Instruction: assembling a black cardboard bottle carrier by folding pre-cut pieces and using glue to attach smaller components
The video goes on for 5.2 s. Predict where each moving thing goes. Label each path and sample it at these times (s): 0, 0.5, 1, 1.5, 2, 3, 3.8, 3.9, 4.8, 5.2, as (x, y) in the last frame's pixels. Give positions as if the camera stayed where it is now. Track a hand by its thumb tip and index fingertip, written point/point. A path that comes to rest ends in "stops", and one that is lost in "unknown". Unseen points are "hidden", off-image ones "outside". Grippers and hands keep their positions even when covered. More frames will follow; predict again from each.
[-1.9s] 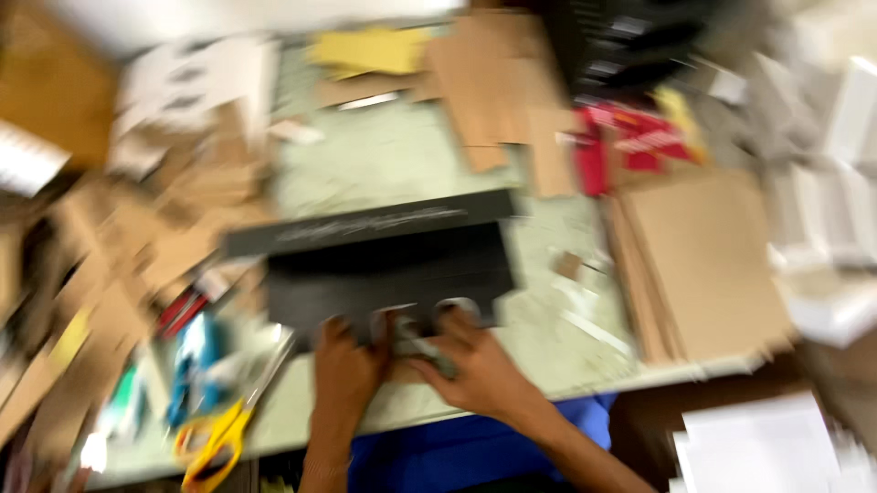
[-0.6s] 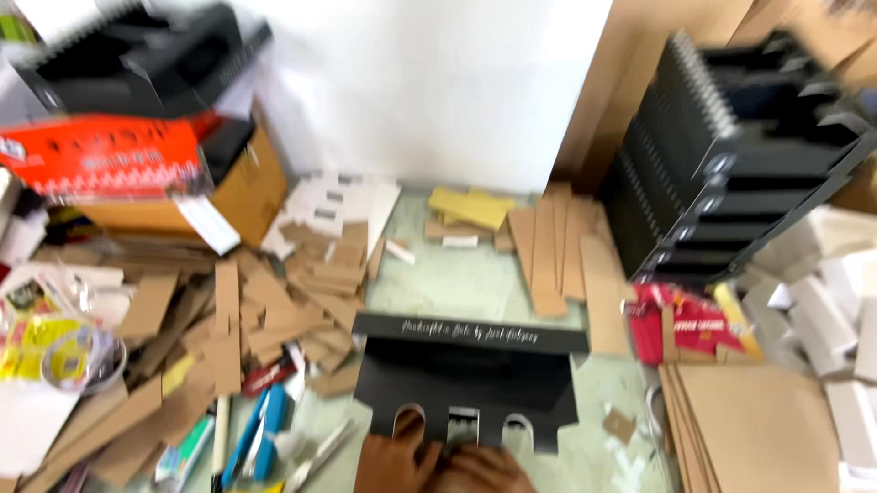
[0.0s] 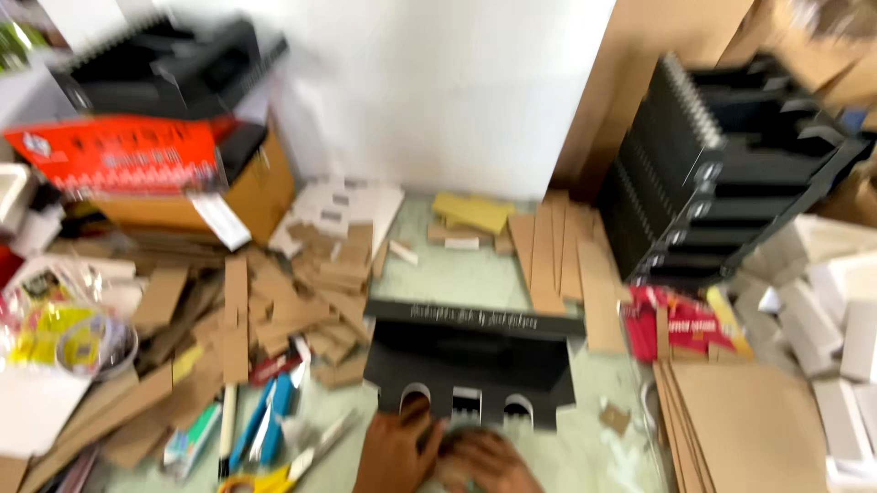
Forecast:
black cardboard bottle carrier: (470, 363) (470, 363) (470, 363) (470, 363) (470, 363) (481, 337) (483, 372) stops
small brown cardboard strip: hidden (448, 462) (428, 456) (428, 456) (428, 461) (424, 449) (408, 455) (407, 454) (419, 458) (419, 459)
left hand: (442, 423)/(427, 426) (443, 432)/(438, 425) (406, 473)/(405, 443) outside/(542, 483) (433, 467)/(430, 440) (420, 463)/(419, 439) (322, 421)/(298, 415) (317, 424)/(306, 418) (399, 434)/(393, 450) (414, 421)/(405, 441)
right hand: (452, 474)/(443, 454) (447, 483)/(443, 461) (480, 483)/(477, 448) outside/(441, 463) (460, 470)/(462, 441) (480, 415)/(482, 419) (435, 484)/(431, 465) (422, 487)/(418, 467) (427, 476)/(419, 463) (431, 473)/(426, 464)

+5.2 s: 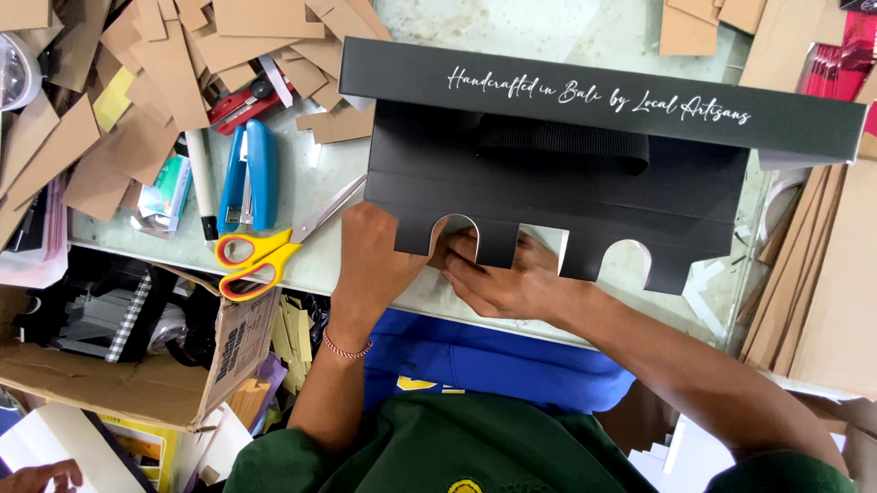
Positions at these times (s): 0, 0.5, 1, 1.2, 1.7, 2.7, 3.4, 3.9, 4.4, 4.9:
small white glue bottle: hidden hidden hidden (393, 223) (369, 221) (378, 214) hidden hidden (374, 211) (370, 205)
left hand: (435, 205)/(422, 227) (431, 207)/(418, 234) (431, 208)/(417, 234) (403, 214)/(395, 233) (387, 202)/(376, 192) (388, 205)/(381, 197) (433, 208)/(423, 220) (407, 217)/(403, 220) (388, 202)/(376, 186) (387, 202)/(374, 188)

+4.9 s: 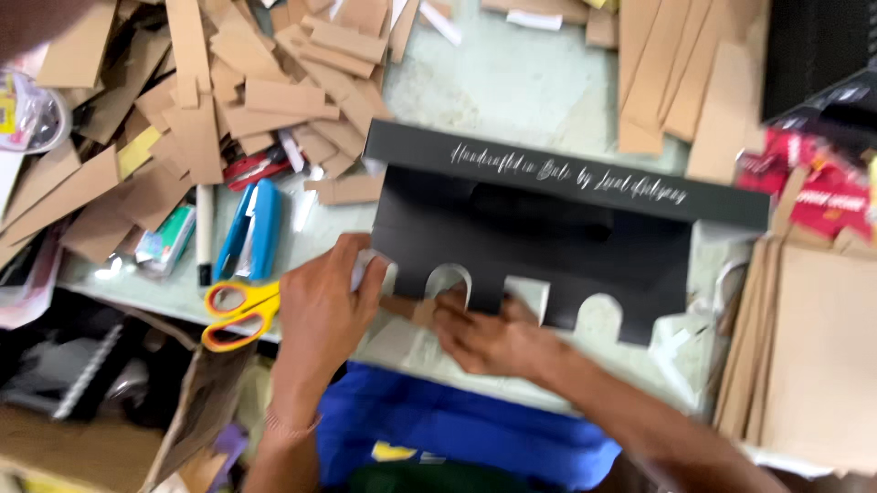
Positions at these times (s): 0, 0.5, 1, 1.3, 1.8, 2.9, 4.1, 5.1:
small brown cardboard strip: (417, 311) (418, 320) (428, 324) (424, 321) (416, 305) (413, 320) (404, 268) hidden
small white glue bottle: (362, 268) (379, 281) (378, 275) (377, 272) (375, 265) (329, 271) (299, 236) (305, 232)
left hand: (378, 266)/(368, 253) (391, 276)/(382, 271) (440, 272)/(425, 268) (408, 284)/(398, 274) (383, 267)/(372, 257) (355, 261)/(347, 248) (309, 237)/(290, 216) (310, 240)/(291, 217)
right hand: (434, 333)/(427, 317) (440, 334)/(432, 320) (437, 331)/(439, 325) (436, 339)/(434, 326) (432, 341)/(432, 329) (434, 338)/(427, 324) (464, 301)/(446, 288) (465, 294)/(458, 315)

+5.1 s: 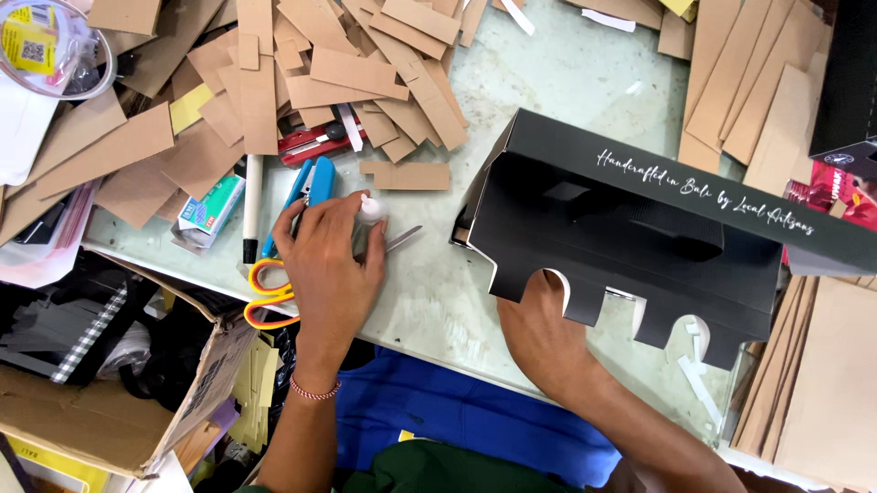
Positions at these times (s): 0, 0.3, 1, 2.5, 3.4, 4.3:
black cardboard bottle carrier: (630, 236) (637, 230) (638, 236) (630, 245) (608, 240) (630, 244)
left hand: (380, 222)/(364, 196) (381, 223)/(363, 198) (466, 299)/(448, 271) (513, 296)/(517, 290) (513, 298)/(506, 280) (528, 300)/(521, 273)
right hand: (526, 290)/(517, 310) (520, 286)/(519, 289) (564, 304)/(581, 308) (555, 305)/(575, 273) (546, 318)/(569, 296) (558, 318)/(579, 289)

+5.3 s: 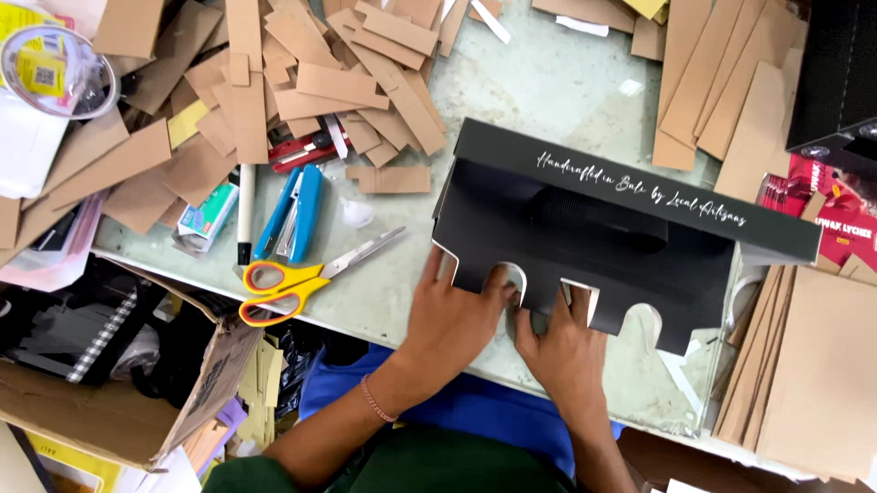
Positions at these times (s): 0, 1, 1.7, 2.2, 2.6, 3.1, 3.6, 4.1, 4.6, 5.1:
black cardboard bottle carrier: (592, 233) (581, 241) (584, 242) (591, 244) (592, 241) (588, 239) (586, 233) (577, 227) (570, 217) (648, 180)
left hand: (509, 279)/(503, 263) (507, 290)/(501, 296) (496, 299)/(491, 294) (516, 289)/(500, 280) (493, 267)/(479, 236) (495, 265)/(482, 242) (504, 274)/(494, 275) (377, 234)/(329, 206) (376, 230)/(330, 198) (360, 219)/(342, 207)
right hand: (530, 302)/(543, 272) (531, 306)/(540, 282) (525, 317)/(542, 277) (531, 317)/(546, 277) (529, 308)/(544, 276) (528, 310)/(542, 279) (529, 300)/(541, 269) (515, 308)/(544, 274) (509, 301)/(534, 272) (559, 277)/(575, 255)

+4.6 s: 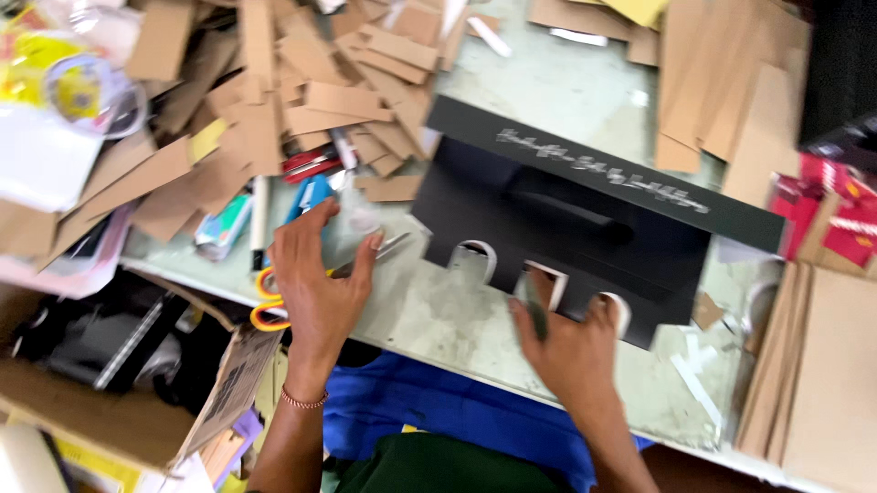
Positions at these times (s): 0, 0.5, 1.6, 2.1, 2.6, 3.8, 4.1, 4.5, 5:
black cardboard bottle carrier: (569, 219) (642, 179) (656, 187) stops
small brown cardboard strip: (389, 188) (389, 188) (482, 287) (481, 298) (489, 302) (498, 301) (491, 301) stops
small white glue bottle: (359, 223) (355, 220) (367, 253) (389, 267) (427, 339) (452, 334) (463, 340) stops
left hand: (378, 235)/(334, 205) (364, 225)/(348, 214) (381, 256)/(380, 235) (406, 274)/(396, 246) (455, 337)/(448, 321) (484, 331)/(467, 312) (495, 334)/(478, 319) stops
right hand: (512, 304)/(537, 276) (559, 279)/(574, 257) (503, 303)/(498, 312) (490, 324)/(491, 317) (503, 324)/(506, 294) (505, 328)/(509, 291) (511, 337)/(508, 293) (508, 330)/(508, 295) (508, 330)/(508, 294)

